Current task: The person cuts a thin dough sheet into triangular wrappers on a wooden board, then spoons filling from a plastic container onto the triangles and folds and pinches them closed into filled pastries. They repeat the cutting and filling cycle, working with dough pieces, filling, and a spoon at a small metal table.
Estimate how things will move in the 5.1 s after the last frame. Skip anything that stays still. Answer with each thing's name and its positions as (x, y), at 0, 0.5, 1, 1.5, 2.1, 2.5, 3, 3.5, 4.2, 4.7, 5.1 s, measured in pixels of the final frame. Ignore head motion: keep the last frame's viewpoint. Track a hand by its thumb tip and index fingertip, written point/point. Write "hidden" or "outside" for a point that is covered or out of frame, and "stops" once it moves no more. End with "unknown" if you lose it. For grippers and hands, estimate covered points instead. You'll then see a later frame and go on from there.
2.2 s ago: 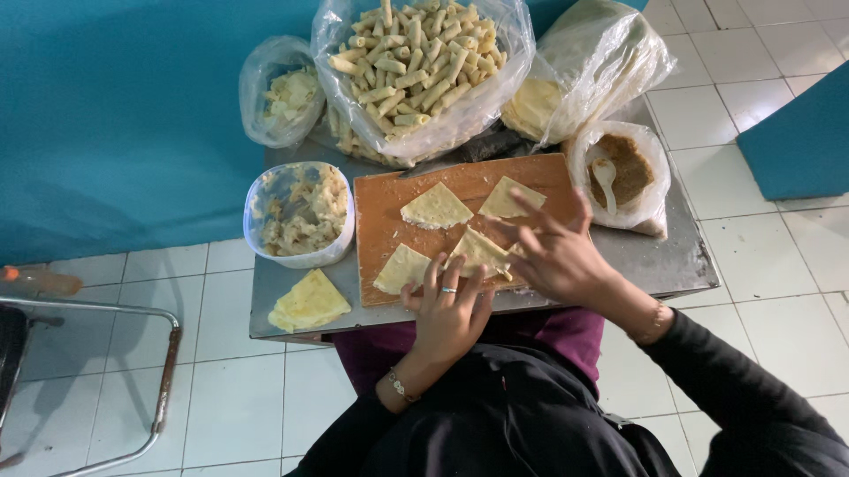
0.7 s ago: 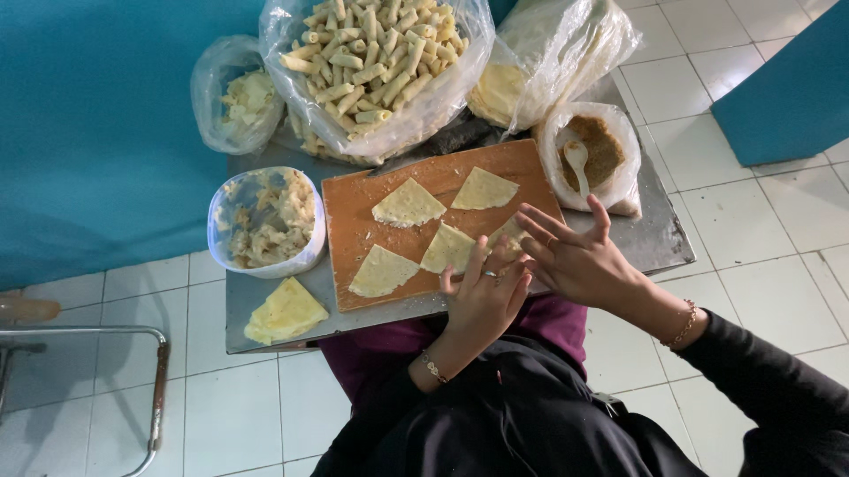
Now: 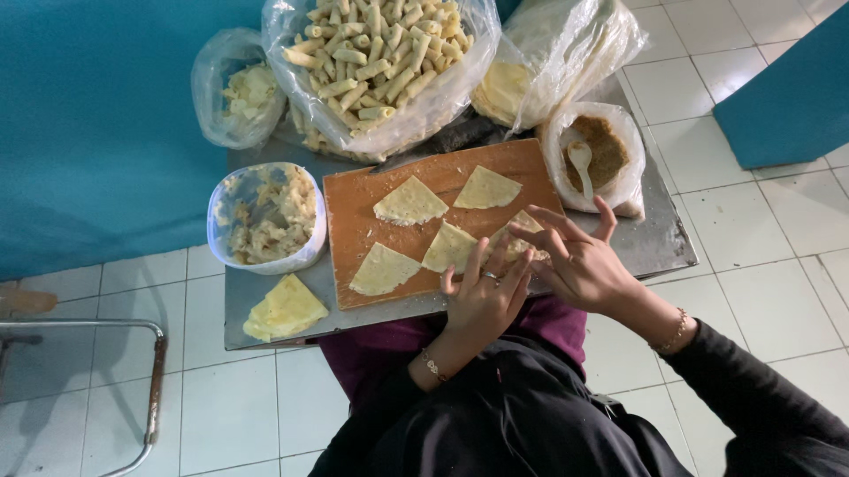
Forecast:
clear plastic tub of pale paste: (267, 217) (267, 217) (267, 217) (267, 217) (267, 217) (271, 215) (285, 222) (289, 223) (274, 213) (270, 219) (270, 219)
left hand: (525, 276)/(529, 247) (526, 277)/(529, 249) (519, 283)/(517, 264) (514, 312)/(509, 304) (187, 165)/(218, 153) (188, 157)/(255, 148) (242, 187)/(253, 163) (244, 187)/(258, 167) (211, 142)/(254, 142) (211, 154)/(207, 140) (399, 225)/(400, 209)
right hand: (536, 264)/(530, 229) (539, 256)/(531, 218) (532, 267)/(533, 240) (505, 246)/(509, 239) (445, 243)/(436, 221) (428, 248)/(416, 226) (348, 247)/(303, 222) (322, 247)/(282, 219) (406, 192)/(392, 161) (442, 190)/(422, 154) (448, 200)/(425, 175)

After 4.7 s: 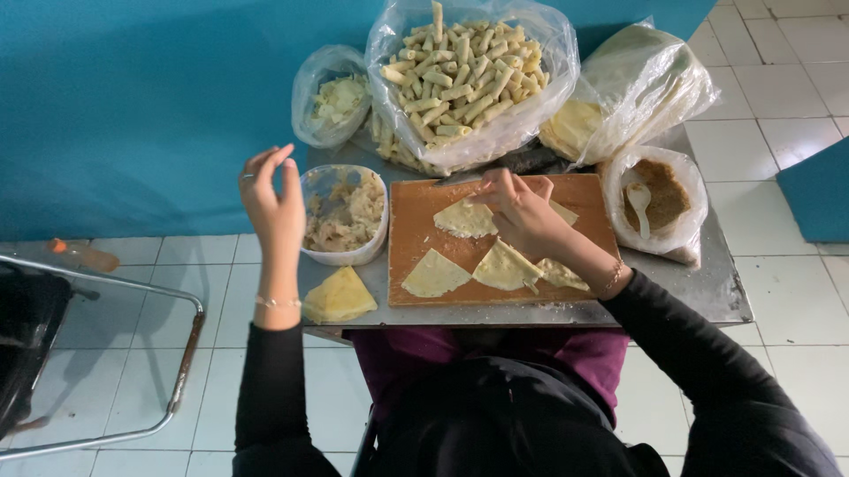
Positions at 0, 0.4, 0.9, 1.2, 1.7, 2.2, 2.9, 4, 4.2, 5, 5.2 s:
left hand: (296, 149)/(294, 137) (448, 239)/(450, 224) (448, 242)/(451, 230) (448, 243)/(451, 228) (447, 243)/(453, 228) (455, 232)/(453, 223) (517, 249)/(525, 234) (512, 256)/(512, 247) (528, 300)/(526, 289) (525, 347)/(526, 333) (525, 345)/(524, 330)
right hand: (494, 212)/(480, 175) (497, 222)/(479, 196) (480, 240)/(472, 218) (476, 241)/(474, 214) (472, 248)/(473, 226) (531, 214)/(526, 200) (567, 220)/(557, 179) (545, 235)/(536, 212) (551, 219)/(545, 189) (422, 249)/(400, 221) (392, 265)/(399, 234)

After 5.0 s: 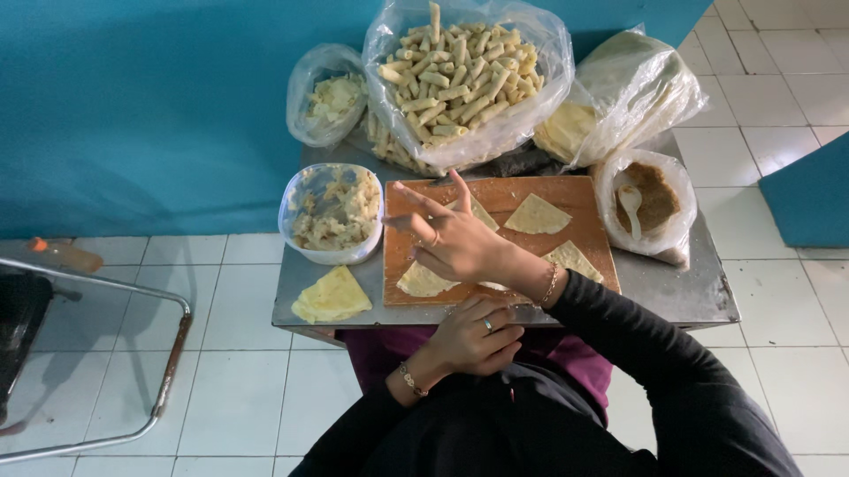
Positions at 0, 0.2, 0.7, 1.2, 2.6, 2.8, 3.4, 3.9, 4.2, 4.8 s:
right hand: (417, 249)/(394, 221) (386, 265)/(393, 234) (405, 274)/(387, 236) (406, 249)/(395, 230) (617, 239)/(654, 236) (612, 231)/(643, 232) (674, 200)/(700, 206) (631, 183)/(634, 177) (649, 187)/(654, 177) (647, 188)/(663, 189)

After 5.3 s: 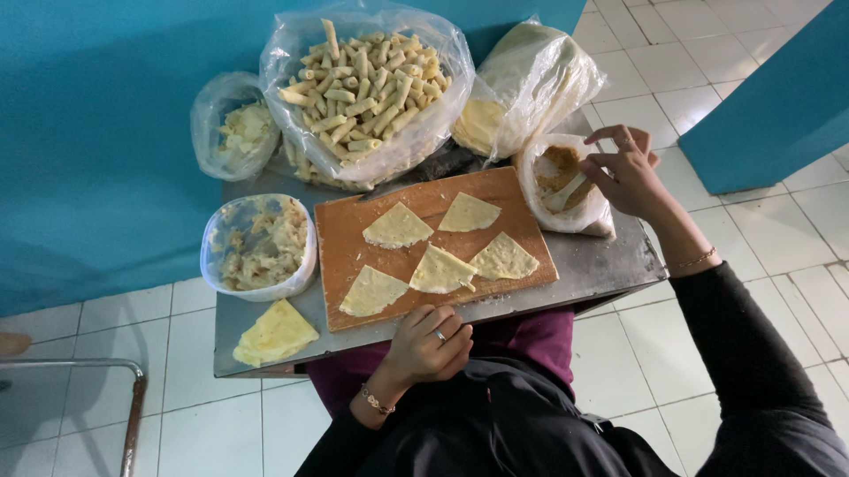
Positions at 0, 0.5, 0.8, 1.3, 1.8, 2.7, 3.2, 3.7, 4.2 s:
white plastic spoon: (564, 195) (586, 169) (532, 200) (455, 254) (454, 252) (383, 272) (384, 272) (394, 264) (522, 243)
left hand: (469, 341)/(467, 328) (466, 337)/(465, 328) (430, 312)/(434, 299) (437, 295)/(436, 268) (434, 295)/(434, 273) (367, 311)/(374, 288) (363, 316)/(372, 295) (366, 314)/(371, 296) (392, 297)/(385, 300)
right hand: (569, 165)/(571, 164) (621, 138)/(622, 153) (572, 169)/(571, 179) (484, 225)/(484, 223) (483, 222)/(484, 218) (407, 247)/(411, 243) (405, 251)/(410, 245) (425, 237)/(428, 237) (574, 234)/(571, 232)

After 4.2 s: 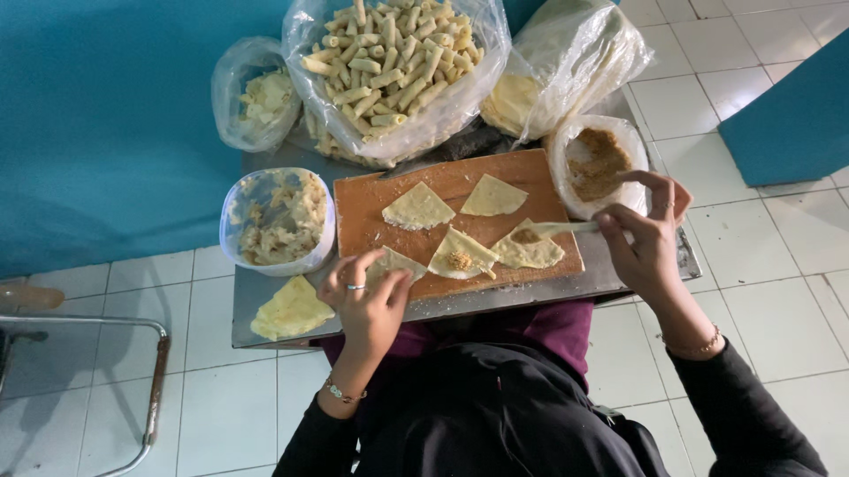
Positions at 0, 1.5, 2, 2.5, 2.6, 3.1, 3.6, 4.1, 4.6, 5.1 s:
white plastic spoon: (545, 229) (571, 228) (601, 180) (613, 176) (618, 170) (466, 185) (431, 187) (432, 188) (434, 187) (506, 176)
left hand: (408, 277)/(401, 281) (474, 283)/(463, 279) (454, 275)/(454, 271) (451, 275)/(453, 269) (445, 274)/(448, 265) (399, 231)/(404, 213) (404, 230)/(417, 207) (397, 234)/(412, 210) (397, 234)/(412, 211) (451, 215)/(475, 195)
right hand: (602, 223)/(599, 221) (605, 251)/(616, 248) (627, 170)/(635, 175) (656, 151)/(653, 167) (667, 147)/(663, 163) (503, 155)/(501, 161) (466, 164)/(469, 165) (465, 167)/(469, 168) (467, 166)/(469, 170) (548, 158)/(551, 161)

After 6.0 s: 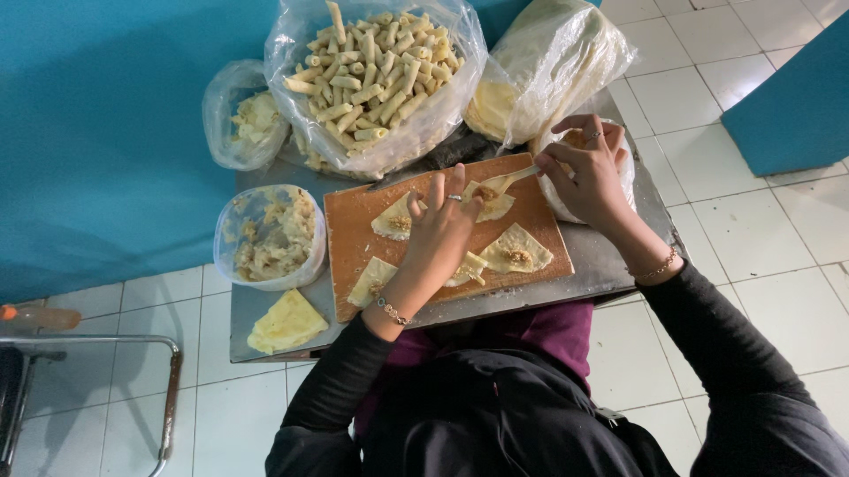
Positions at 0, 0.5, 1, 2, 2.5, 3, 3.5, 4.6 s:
white plastic spoon: (503, 182) (503, 181) (597, 167) (573, 188) stops
triangular dough wrapper: (468, 269) (468, 269) (468, 269) (449, 259) (449, 259) (449, 260) (448, 253) (446, 248)
left hand: (457, 227)/(475, 202) (460, 226)/(478, 205) (442, 230)/(433, 229) (443, 270)/(440, 262) (448, 272)/(449, 257) (448, 284)/(450, 265) (452, 272)/(448, 264) (450, 266)/(441, 260)
right hand: (537, 163)/(541, 169) (542, 162)/(544, 167) (651, 158)/(645, 171) (468, 268)/(476, 257) (467, 279)/(465, 248) (472, 285)/(459, 249) (471, 273)/(467, 253) (457, 271)/(457, 260)

